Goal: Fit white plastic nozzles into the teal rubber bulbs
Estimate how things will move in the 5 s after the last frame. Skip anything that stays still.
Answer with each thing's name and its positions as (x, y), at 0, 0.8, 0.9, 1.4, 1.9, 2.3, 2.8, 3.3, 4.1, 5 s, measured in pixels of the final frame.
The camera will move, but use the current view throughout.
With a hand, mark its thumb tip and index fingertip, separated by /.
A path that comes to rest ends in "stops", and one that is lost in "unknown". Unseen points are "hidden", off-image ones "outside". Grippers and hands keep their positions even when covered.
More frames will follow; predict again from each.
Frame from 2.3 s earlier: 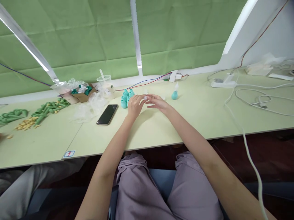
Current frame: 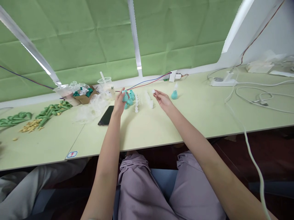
teal rubber bulb: (125, 98) (141, 101) (141, 101) (139, 100) (130, 103) (129, 105) stops
white plastic nozzle: (153, 92) (147, 99) (148, 99) (152, 94) (165, 92) (164, 93) (163, 95) (162, 95) (146, 98) (150, 101)
left hand: (124, 92)/(126, 88) (147, 101)/(141, 100) (147, 101)/(141, 100) (144, 100)/(141, 98) (132, 102)/(132, 100) (133, 104)/(133, 102) (133, 104)/(133, 102) (132, 102)/(134, 102) (145, 100)/(145, 98) (149, 102)/(149, 102)
right hand: (154, 93)/(154, 91) (145, 100)/(146, 97) (146, 100)/(146, 98) (151, 94)/(151, 93) (165, 91)/(164, 92) (166, 93)/(163, 93) (165, 95)/(162, 95) (161, 97)/(161, 94) (148, 96)/(147, 95) (149, 101)/(150, 100)

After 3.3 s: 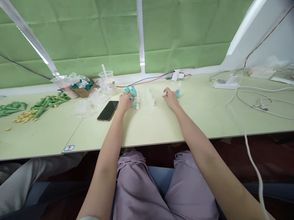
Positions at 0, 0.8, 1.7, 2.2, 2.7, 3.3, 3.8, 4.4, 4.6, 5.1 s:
teal rubber bulb: (132, 103) (132, 103) (132, 103) (132, 103) (132, 103) (128, 99) (132, 94) (145, 98) (146, 100) (148, 100)
white plastic nozzle: (164, 94) (149, 95) (152, 98) (153, 98) (153, 95) (152, 96) (151, 96) (151, 96) (153, 98) (153, 99)
left hand: (134, 99)/(135, 98) (148, 96)/(147, 95) (151, 99)/(151, 99) (152, 100)/(153, 99) (151, 100)/(151, 93) (131, 93)/(128, 93) (132, 88)/(135, 86) (148, 100)/(145, 97) (148, 101)/(146, 99) (151, 102)/(148, 99)
right hand: (163, 95)/(163, 92) (151, 93)/(149, 92) (152, 99)/(152, 97) (154, 99)/(154, 97) (153, 96)/(152, 93) (153, 94)/(152, 94) (153, 95)/(152, 94) (151, 97)/(151, 95) (151, 99)/(150, 97) (151, 100)/(150, 99)

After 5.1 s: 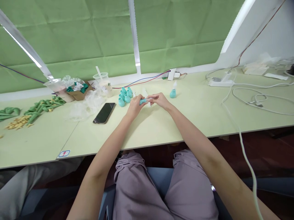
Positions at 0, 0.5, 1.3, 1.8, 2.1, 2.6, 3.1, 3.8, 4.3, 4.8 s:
teal rubber bulb with white nozzle: (173, 94) (173, 94) (173, 94) (173, 94) (173, 94) (173, 94) (173, 94) (172, 93) (162, 89) (163, 88)
teal rubber bulb: (143, 101) (140, 98) (158, 93) (161, 93) (161, 93) (159, 85) stops
white plastic nozzle: (149, 100) (147, 93) (164, 84) (166, 87) (165, 86) (160, 80) stops
left hand: (147, 103)/(144, 100) (146, 96)/(140, 90) (126, 90)/(125, 89) (127, 92)/(127, 92) (128, 93)/(128, 93) (124, 94)/(126, 95) (129, 96)/(131, 100) stops
right hand: (147, 101)/(146, 100) (145, 96)/(145, 85) (155, 90)/(158, 90) (157, 92)/(160, 92) (158, 93)/(160, 93) (157, 88)/(159, 83) (155, 86)/(162, 79) (169, 97)/(174, 91) (161, 91)/(163, 88) (162, 91)/(164, 88)

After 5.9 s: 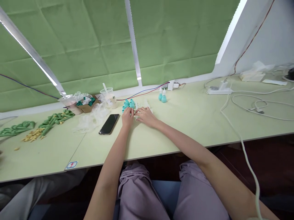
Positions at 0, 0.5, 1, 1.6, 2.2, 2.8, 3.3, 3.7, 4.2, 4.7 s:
white plastic nozzle: (137, 119) (137, 118) (140, 108) (131, 106) (132, 106) (141, 112) (143, 111) (144, 112) stops
left hand: (133, 109)/(134, 113) (133, 108)/(134, 112) (138, 111)/(139, 108) (134, 105)/(131, 104) (134, 106)/(133, 104) (145, 113)/(141, 112) (146, 113)/(142, 112) (147, 113)/(143, 113) (148, 112)/(145, 112) (148, 111)/(147, 112)
right hand: (137, 118)/(134, 115) (137, 118)/(135, 117) (141, 107)/(141, 107) (140, 109)/(138, 108) (139, 109)/(139, 110) (143, 110)/(143, 110) (144, 110)/(144, 111) (145, 112)/(145, 111) (145, 112)/(146, 110) (147, 113)/(146, 110)

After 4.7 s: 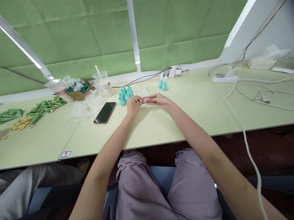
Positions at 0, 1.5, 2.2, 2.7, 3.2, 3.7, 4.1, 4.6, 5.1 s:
white plastic nozzle: (144, 100) (142, 96) hidden hidden (142, 98) (139, 96) (127, 94) (128, 95) (136, 97)
translucent plastic nozzle cap: (146, 100) (144, 96) hidden hidden hidden hidden (162, 99) stops
translucent plastic nozzle cap: hidden hidden (150, 102) (150, 102) (144, 96) (142, 95) stops
left hand: (147, 99)/(145, 100) (146, 97)/(143, 94) (133, 93)/(133, 94) (132, 94)/(133, 95) (146, 99)/(144, 96) (139, 97)/(140, 93) (128, 94)/(129, 90) (129, 95)/(130, 91) (137, 98)/(138, 94)
right hand: (145, 101)/(144, 98) (146, 97)/(144, 94) (164, 94)/(160, 96) (150, 100)/(148, 98) (145, 94)/(145, 92) (143, 96)/(143, 94) (141, 99)/(139, 99) (141, 98)/(140, 98) (143, 93)/(143, 94)

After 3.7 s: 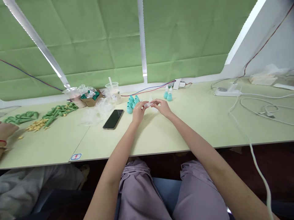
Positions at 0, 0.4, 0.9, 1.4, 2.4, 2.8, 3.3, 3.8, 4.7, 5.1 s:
white plastic nozzle: (147, 105) (136, 102) (136, 103) (143, 105) (146, 107) (147, 106) (146, 106) (147, 106) stops
left hand: (146, 106)/(148, 102) (137, 103)/(138, 99) (138, 104)/(138, 100) (144, 107)/(146, 103) (150, 108)/(149, 105) (150, 105)/(149, 104) (149, 105)/(147, 104) (148, 107)/(149, 104) (149, 106)/(151, 104) (150, 107)/(151, 105)
right hand: (150, 105)/(150, 103) (148, 108)/(146, 108) (148, 107)/(147, 107) (151, 102)/(151, 103) (149, 106)/(149, 105) (148, 106)/(148, 105) (148, 107)/(145, 105) (149, 105)/(148, 105) stops

